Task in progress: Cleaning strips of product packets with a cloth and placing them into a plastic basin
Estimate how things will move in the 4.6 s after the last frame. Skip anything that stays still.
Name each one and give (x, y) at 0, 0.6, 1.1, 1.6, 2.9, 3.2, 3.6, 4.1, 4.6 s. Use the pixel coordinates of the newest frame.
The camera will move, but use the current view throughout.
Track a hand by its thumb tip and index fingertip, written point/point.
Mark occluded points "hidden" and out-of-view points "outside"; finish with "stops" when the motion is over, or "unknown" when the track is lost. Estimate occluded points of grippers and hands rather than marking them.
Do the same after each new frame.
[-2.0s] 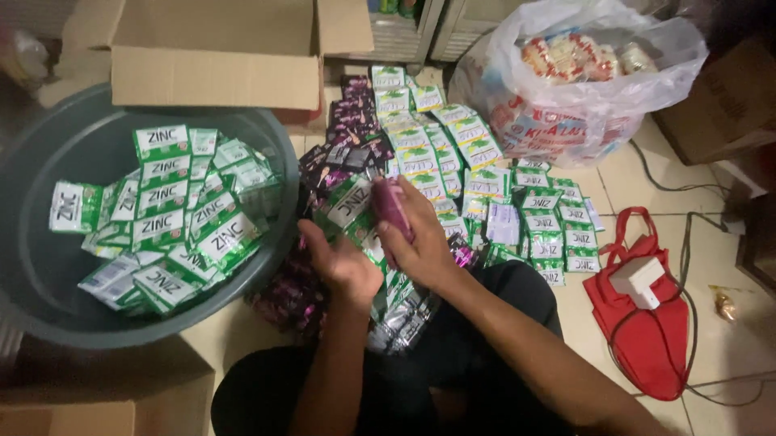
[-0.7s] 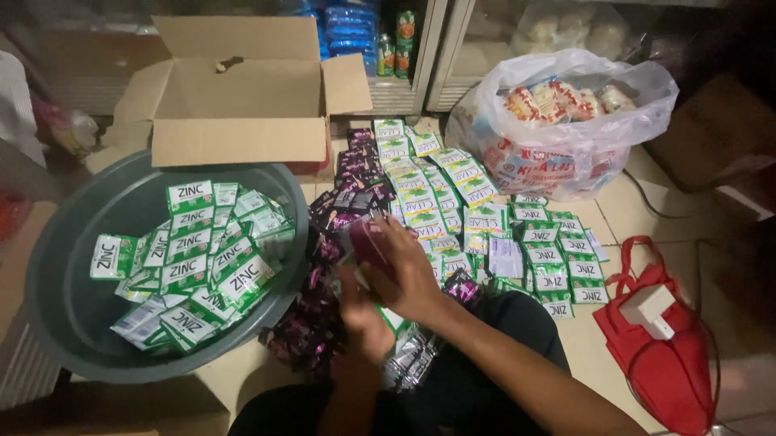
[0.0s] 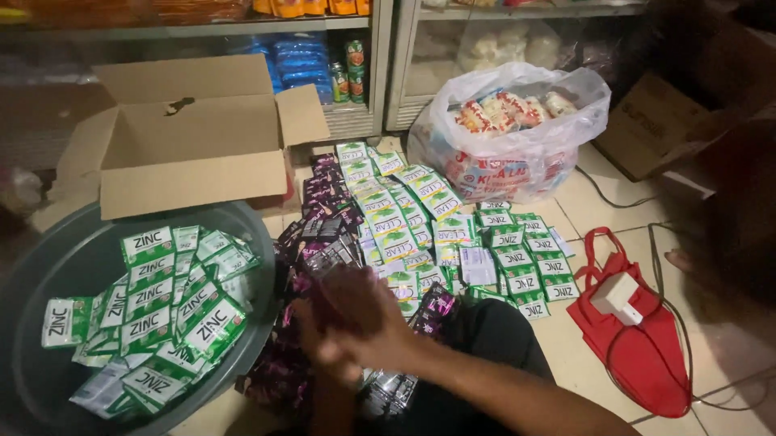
folded purple cloth: (346, 300) (325, 318) (333, 270) (348, 317) (339, 282) (336, 284) (335, 328) (368, 296) (384, 264)
green ZINC sachet strip: (339, 272) (314, 287) (356, 327) (318, 301) (360, 334) (370, 322) (339, 289) (338, 297) (366, 297)
left hand: (299, 307)/(336, 281) (276, 312)/(320, 278) (316, 310)/(341, 278) (269, 303)/(310, 269) (293, 298)/(350, 305) (310, 304)/(344, 278) (286, 308)/(333, 278) (303, 288)/(308, 277) (323, 300)/(336, 268)
right hand: (324, 319)/(326, 311) (319, 339)/(313, 299) (328, 294)/(325, 258) (346, 337)/(336, 297) (332, 307)/(328, 273) (338, 308)/(342, 293) (329, 350)/(321, 316) (350, 311)/(357, 280) (368, 268)/(380, 247)

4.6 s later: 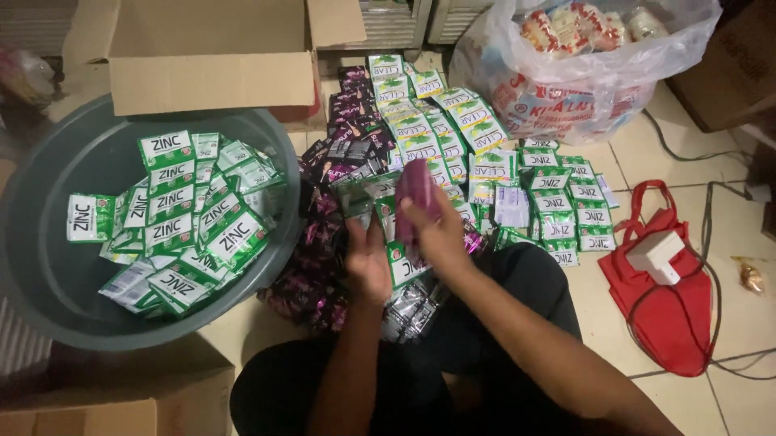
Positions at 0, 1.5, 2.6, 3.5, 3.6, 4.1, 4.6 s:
folded purple cloth: (415, 199) (377, 250) (371, 254) (362, 193) (361, 218) (373, 185) (371, 244)
green ZINC sachet strip: (390, 233) (354, 211) (360, 217) (393, 257) (393, 275) (393, 253) (365, 213)
left hand: (345, 233)/(359, 198) (300, 238)/(332, 201) (322, 225)/(382, 206) (324, 239)/(379, 211) (318, 237)/(366, 213) (312, 236)/(377, 202) (300, 231)/(348, 202)
right hand: (397, 202)/(411, 179) (367, 269)/(362, 236) (371, 276)/(367, 235) (358, 223)/(356, 200) (346, 242)/(349, 214) (370, 211)/(372, 196) (358, 271)/(356, 228)

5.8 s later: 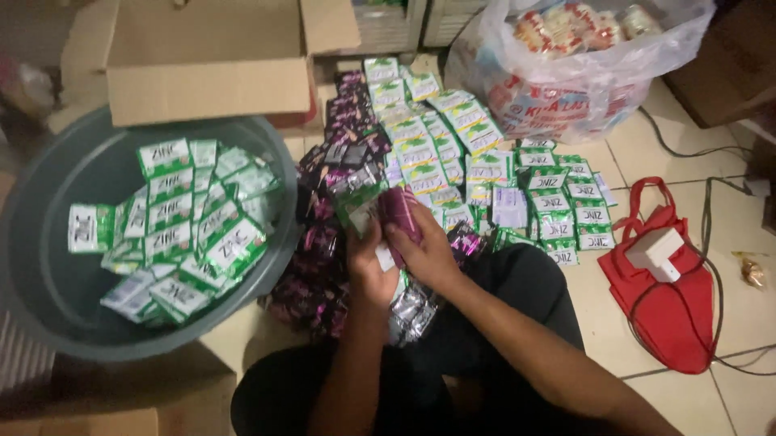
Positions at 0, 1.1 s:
folded purple cloth: (399, 218) (445, 237)
green ZINC sachet strip: (369, 218) (379, 256)
left hand: (370, 213)/(371, 195) (364, 250)/(365, 250)
right hand: (384, 231)/(391, 202) (444, 227)/(436, 224)

